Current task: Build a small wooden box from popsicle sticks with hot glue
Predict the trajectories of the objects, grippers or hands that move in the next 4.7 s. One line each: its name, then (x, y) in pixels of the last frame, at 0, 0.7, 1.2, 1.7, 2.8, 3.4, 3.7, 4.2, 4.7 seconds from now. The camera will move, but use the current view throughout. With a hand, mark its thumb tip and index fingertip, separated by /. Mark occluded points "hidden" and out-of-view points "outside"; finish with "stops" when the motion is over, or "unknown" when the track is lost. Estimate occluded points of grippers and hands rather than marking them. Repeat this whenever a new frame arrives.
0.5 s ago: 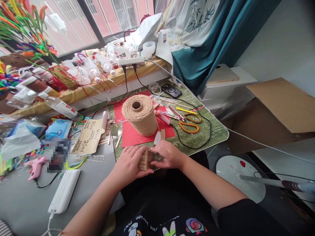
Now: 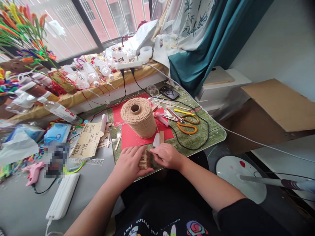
left hand: (153, 170)/(148, 148) (154, 173)/(148, 151) (155, 173)/(148, 151) (152, 174)/(147, 151) (139, 174)/(133, 151) (136, 173)/(132, 151) (138, 171)/(134, 151) (157, 175)/(153, 150) (155, 170)/(149, 149)

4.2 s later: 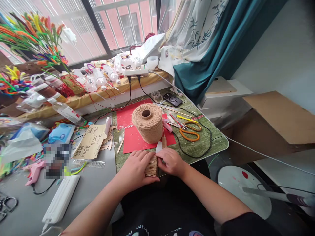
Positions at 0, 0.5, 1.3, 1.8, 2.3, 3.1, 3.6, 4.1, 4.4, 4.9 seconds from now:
twine-wrapped wooden box: (149, 166) (148, 164) (147, 162) (147, 164) (142, 163) (140, 162) (141, 163) (142, 162) (141, 162) (140, 160)
left hand: (159, 181)/(156, 155) (158, 176)/(153, 154) (155, 171)/(148, 153) (149, 176)/(141, 153) (147, 178)/(134, 162) (144, 178)/(137, 169) (142, 178)/(137, 168) (142, 177)/(138, 171) (140, 178)/(136, 175) (141, 180)/(138, 170)
right hand: (158, 159)/(155, 157) (158, 157)/(155, 156) (158, 156)/(156, 155) (159, 157)/(156, 156) (159, 159)/(156, 159) (158, 157)/(157, 158) (157, 157)/(157, 157) (156, 156)/(157, 156) (155, 159)/(156, 159) (154, 162)/(148, 159)

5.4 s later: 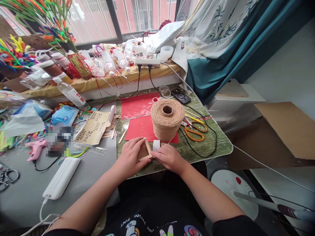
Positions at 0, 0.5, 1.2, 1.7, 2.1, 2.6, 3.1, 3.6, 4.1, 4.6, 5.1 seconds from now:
left hand: (150, 159)/(147, 140) (147, 162)/(153, 144) (148, 163)/(155, 146) (140, 166)/(156, 150) (141, 166)/(155, 152) (144, 165)/(153, 153) (145, 163)/(149, 143) (146, 162)/(150, 145) (146, 162)/(150, 146) (142, 165)/(151, 146) (146, 162)/(150, 139)

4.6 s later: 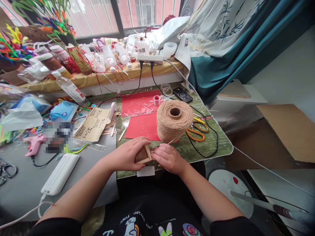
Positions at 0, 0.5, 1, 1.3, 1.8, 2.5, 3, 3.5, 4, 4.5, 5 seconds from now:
large spool of jute twine: (174, 121) (174, 121) (174, 121) (174, 121) (174, 121) (167, 124) (155, 112) (149, 111) (154, 109) stops
left hand: (142, 164)/(151, 144) (146, 160)/(150, 138) (152, 170)/(158, 142) (152, 163)/(157, 141) (144, 162)/(157, 144) (142, 161)/(154, 146) (141, 161)/(154, 148) (140, 161)/(152, 147) (141, 162)/(152, 147) (144, 163)/(153, 148) (144, 160)/(153, 148)
right hand: (158, 159)/(151, 157) (157, 160)/(151, 158) (155, 161)/(152, 158) (154, 160)/(151, 156) (155, 154)/(154, 150) (170, 137)/(171, 124) (151, 113)/(162, 106) (148, 109)/(151, 98) (149, 159)/(150, 149) (152, 156)/(159, 157) (153, 152)/(157, 154)

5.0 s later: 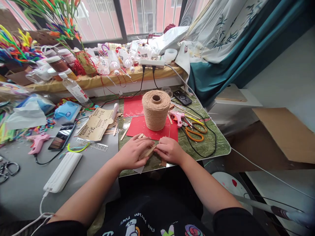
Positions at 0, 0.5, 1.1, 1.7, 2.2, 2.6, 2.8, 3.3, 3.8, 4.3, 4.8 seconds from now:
left hand: (146, 158)/(155, 146) (145, 157)/(154, 145) (145, 156)/(154, 145) (148, 154)/(155, 146) (152, 150)/(153, 146) (152, 149)/(152, 146) (151, 149)/(152, 146) (152, 149)/(151, 146) (153, 147)/(154, 144) (152, 147)/(154, 142) (145, 160)/(155, 141)
right hand: (155, 150)/(159, 153) (155, 150)/(154, 146) (157, 150)/(155, 149) (157, 150)/(156, 149) (157, 150)/(157, 150) (158, 150)/(157, 149) (174, 145)/(169, 139) (198, 135)/(197, 130) (161, 147)/(156, 141) (155, 147)/(150, 143) (158, 148)/(154, 144)

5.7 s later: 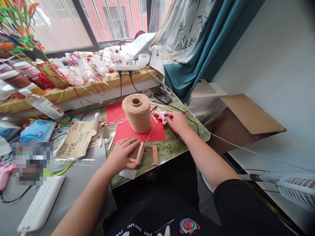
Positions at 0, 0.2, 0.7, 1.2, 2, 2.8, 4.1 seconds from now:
pink hot glue gun: (162, 116) (160, 115) (180, 107) (178, 117) (159, 155) (157, 159) (157, 157)
right hand: (166, 117)/(168, 117) (160, 121)/(163, 116) (173, 115)/(176, 113) (177, 125)/(176, 120) (155, 162)/(159, 162) (153, 164)/(158, 165) (153, 164)/(154, 163)

